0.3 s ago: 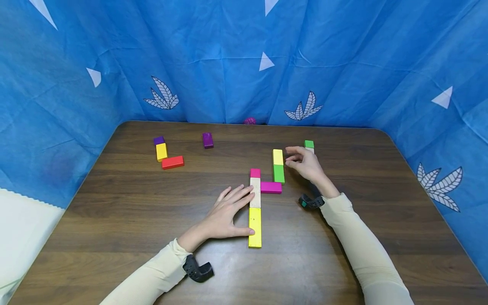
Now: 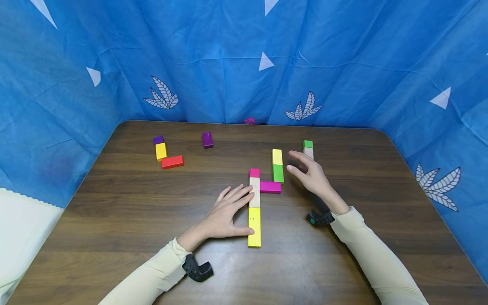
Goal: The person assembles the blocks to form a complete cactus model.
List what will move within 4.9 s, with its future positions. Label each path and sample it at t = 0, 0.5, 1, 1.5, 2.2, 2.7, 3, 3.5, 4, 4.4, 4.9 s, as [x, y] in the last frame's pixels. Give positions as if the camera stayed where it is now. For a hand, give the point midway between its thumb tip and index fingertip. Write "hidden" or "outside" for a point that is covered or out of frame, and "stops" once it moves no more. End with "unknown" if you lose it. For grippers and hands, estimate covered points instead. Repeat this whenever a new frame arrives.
purple rectangular block: [207, 140] [207, 140] [207, 140] [207, 140] [207, 140] [209, 140] [209, 139] [214, 140] [240, 146] [250, 152] [253, 158]
right hand: [288, 160] [279, 174] [277, 177] unknown

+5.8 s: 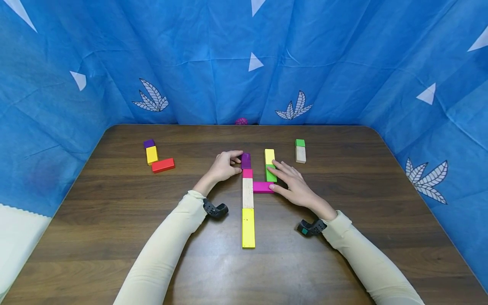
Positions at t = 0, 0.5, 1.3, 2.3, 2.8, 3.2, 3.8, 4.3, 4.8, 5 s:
left hand: [241, 161] [242, 161] [241, 166] [248, 205] stops

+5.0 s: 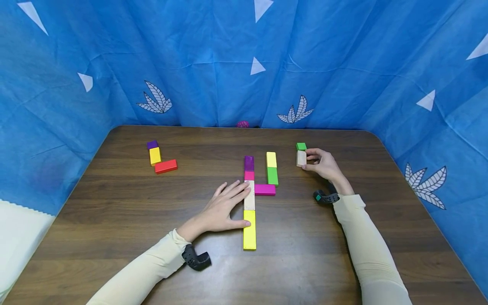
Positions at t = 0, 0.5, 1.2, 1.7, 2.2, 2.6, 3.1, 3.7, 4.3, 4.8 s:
short natural wood block: [301, 158] [300, 159] [294, 147] [272, 137] [251, 140] [249, 145] [249, 147] stops
right hand: [305, 159] [304, 160] [299, 146] [275, 137] [254, 140] [251, 144] [251, 146] [251, 148] [251, 148] [267, 136]

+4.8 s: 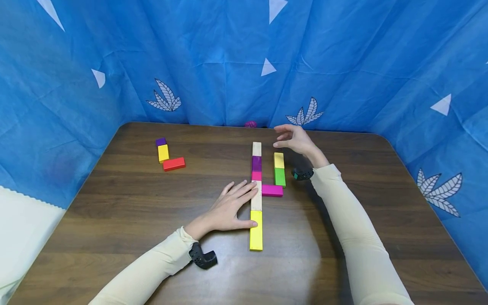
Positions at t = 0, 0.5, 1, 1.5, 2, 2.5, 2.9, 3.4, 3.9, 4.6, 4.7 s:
small green cube: [310, 149] [310, 149] [310, 149] [309, 149] [310, 149] [307, 138] [288, 127] [267, 128] [258, 134] [257, 139] [257, 139]
right hand: [275, 137] [311, 138] [314, 145] [315, 147] [316, 147] [312, 136] [292, 126] [270, 127] [261, 132] [260, 137] [260, 138]

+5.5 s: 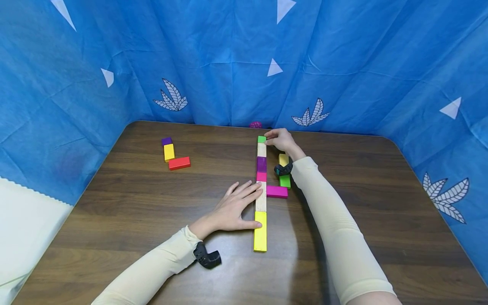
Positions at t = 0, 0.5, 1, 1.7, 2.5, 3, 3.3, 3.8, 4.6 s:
right hand: [265, 138] [270, 134] [288, 143] [290, 167] unknown

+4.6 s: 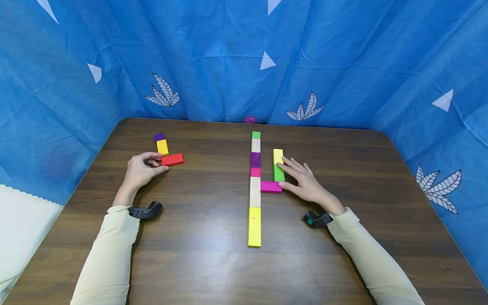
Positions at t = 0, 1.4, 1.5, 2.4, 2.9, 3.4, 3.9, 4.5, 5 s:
red rectangular block: [172, 159] [183, 158] [189, 158] [237, 158] [241, 160] stops
left hand: [162, 161] [172, 160] [179, 159] [228, 157] [233, 159] stops

